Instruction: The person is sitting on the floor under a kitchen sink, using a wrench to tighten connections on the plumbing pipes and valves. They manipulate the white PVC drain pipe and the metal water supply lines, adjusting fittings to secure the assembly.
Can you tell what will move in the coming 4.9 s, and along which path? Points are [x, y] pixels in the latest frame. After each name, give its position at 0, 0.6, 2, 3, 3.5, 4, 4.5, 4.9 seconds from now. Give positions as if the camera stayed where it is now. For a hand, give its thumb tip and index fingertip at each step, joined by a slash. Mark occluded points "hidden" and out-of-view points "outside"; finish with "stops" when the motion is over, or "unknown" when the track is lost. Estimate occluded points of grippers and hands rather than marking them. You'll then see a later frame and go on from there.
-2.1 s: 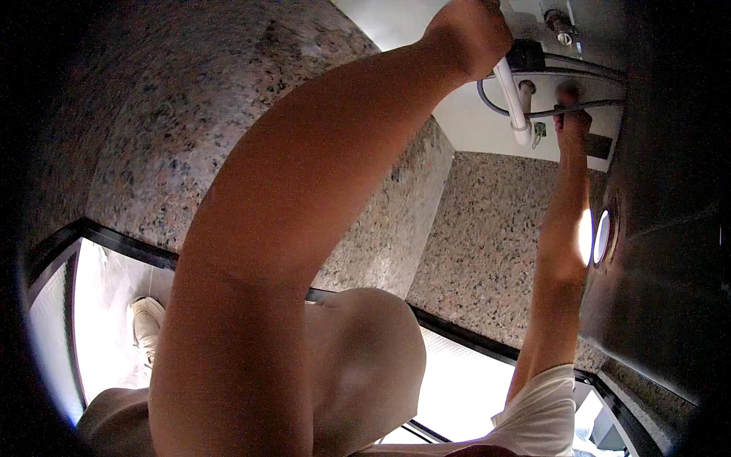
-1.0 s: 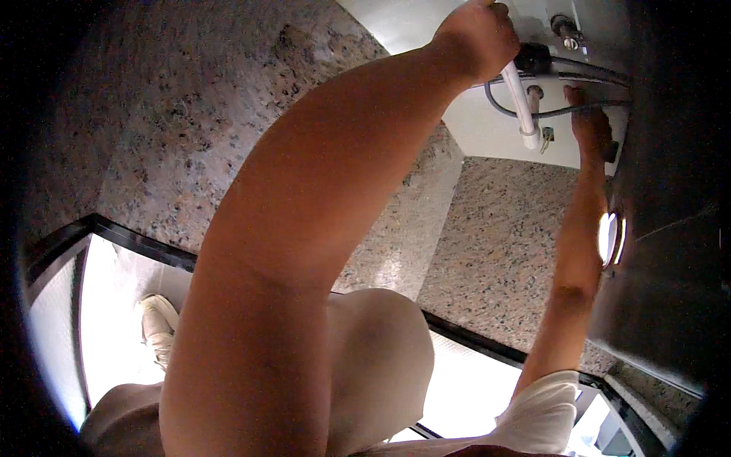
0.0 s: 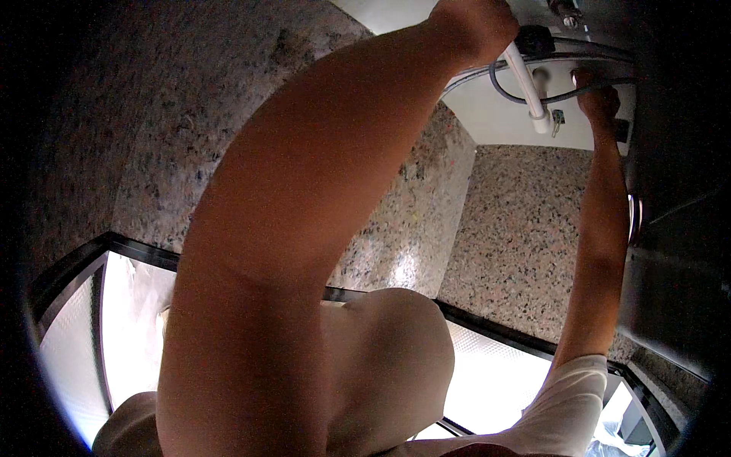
left hand: [483, 35]/[478, 24] [483, 41]/[477, 24] [496, 28]/[490, 30] [495, 28]/[487, 26] [492, 36]/[488, 33] stops
right hand: [578, 76]/[585, 71] [582, 79]/[589, 73] [594, 76]/[598, 89] [577, 84]/[587, 82] [578, 76]/[584, 86] [578, 81]/[585, 87] [597, 83]/[589, 78] [590, 83]/[577, 83]

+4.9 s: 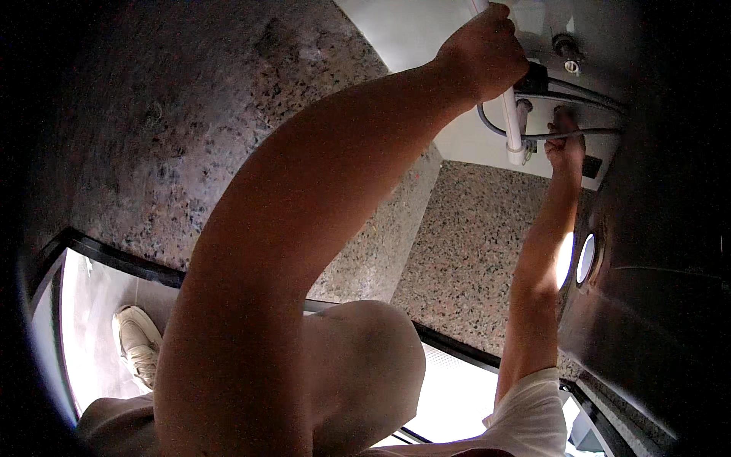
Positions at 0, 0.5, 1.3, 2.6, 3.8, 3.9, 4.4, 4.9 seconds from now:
left hand: [489, 63]/[483, 62] [480, 71]/[475, 57] [503, 74]/[497, 67] [485, 79]/[477, 56] [490, 52]/[480, 49] [489, 51]/[479, 48] [478, 51]/[485, 42] [452, 22]/[485, 17]
right hand: [570, 117]/[557, 115] [565, 112]/[552, 116] [558, 119]/[564, 120] [555, 108]/[561, 107] [560, 109]/[565, 105] [564, 108]/[565, 103] [577, 138]/[556, 128] [554, 124]/[542, 120]

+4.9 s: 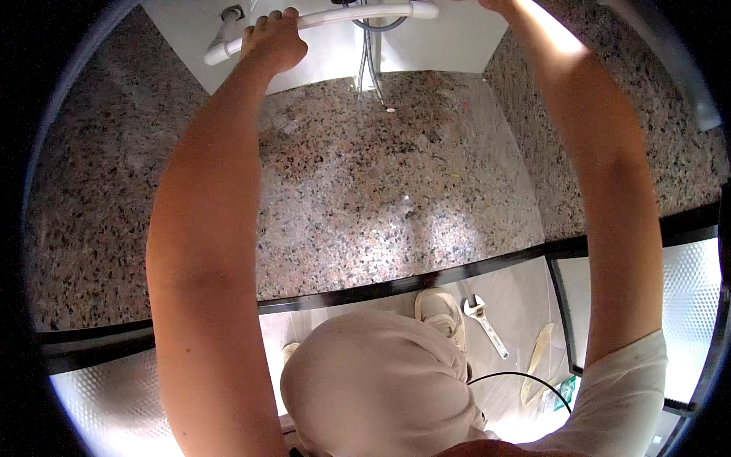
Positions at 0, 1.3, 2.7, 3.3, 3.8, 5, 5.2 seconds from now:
braided steel supply hose: [364, 51] [364, 51] outside outside outside outside outside
left hand: [286, 42]/[290, 15] [302, 39]/[301, 19] [312, 35]/[311, 8] [320, 27]/[312, 7] [312, 29]/[300, 9] stops

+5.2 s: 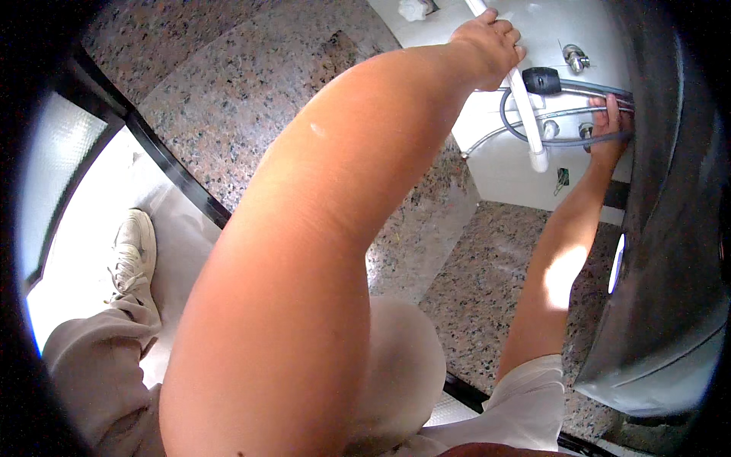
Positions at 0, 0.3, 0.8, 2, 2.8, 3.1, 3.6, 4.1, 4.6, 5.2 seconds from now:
braided steel supply hose: [577, 93] [587, 84] [592, 85] [629, 116] [606, 46] [604, 29] [605, 19] [605, 31] [613, 54] [619, 77]
left hand: [494, 66]/[513, 50] [517, 67]/[507, 59] [540, 77]/[528, 76] [524, 22]/[521, 20] outside outside [587, 10]/[592, 9] [594, 28]/[597, 27] [612, 72]/[612, 69] [607, 76]/[606, 64]
right hand: [609, 101]/[607, 95] [606, 96]/[603, 89] [622, 111]/[619, 90] [612, 66]/[607, 64] [555, 50]/[555, 55] [548, 57]/[546, 59] [589, 67]/[592, 69] [588, 90]/[601, 88] [598, 80]/[603, 72] [589, 64]/[588, 64]

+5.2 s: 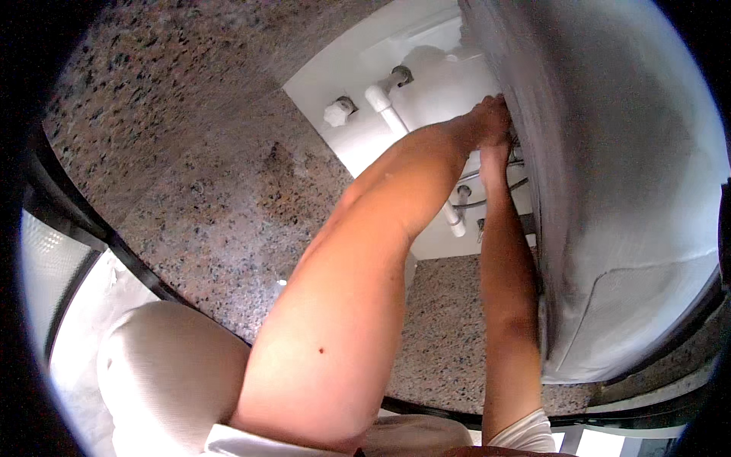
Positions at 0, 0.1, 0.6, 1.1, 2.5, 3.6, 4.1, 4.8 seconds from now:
braided steel supply hose: [513, 139] [518, 138] [516, 125] [510, 119] [513, 124] [508, 120] [505, 117] [512, 125]
left hand: [506, 129]/[504, 118] [510, 139]/[512, 124] [438, 151]/[435, 138] [449, 155]/[445, 138] [495, 134]/[516, 126] [492, 134]/[512, 124] [493, 129]/[511, 125] [503, 145]/[510, 126]
right hand: [489, 127]/[488, 125] [493, 129]/[492, 128] [505, 119]/[503, 122] [503, 113]/[498, 116] [494, 126]/[492, 128] [492, 126]/[489, 129] [483, 125]/[485, 127] [491, 133]/[492, 134]

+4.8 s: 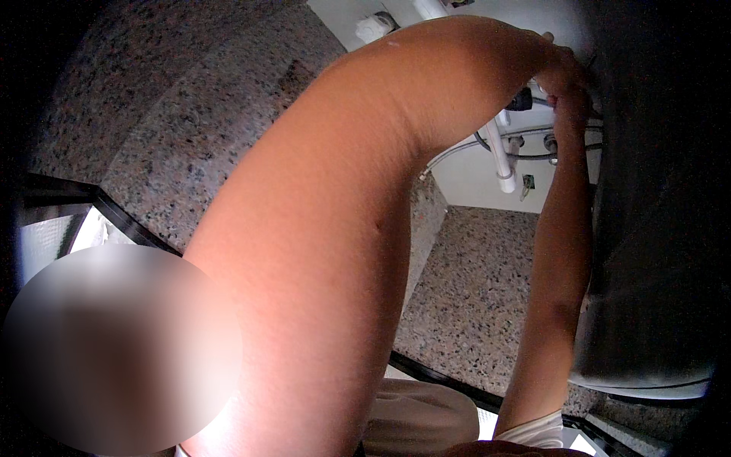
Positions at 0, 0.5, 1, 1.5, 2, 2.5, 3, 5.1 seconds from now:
left hand: [569, 97]/[578, 78] [572, 88]/[572, 74] [544, 93]/[553, 71] [456, 71]/[474, 46] [442, 60]/[471, 47] [448, 65]/[475, 54] [448, 70]/[472, 55] [424, 159]/[423, 136]
right hand: [557, 79]/[556, 82] [560, 74]/[572, 75] [559, 68]/[562, 74] [566, 41]/[565, 60] [561, 52]/[567, 69] [562, 67]/[569, 79] [562, 69]/[573, 77] [579, 121]/[563, 109]

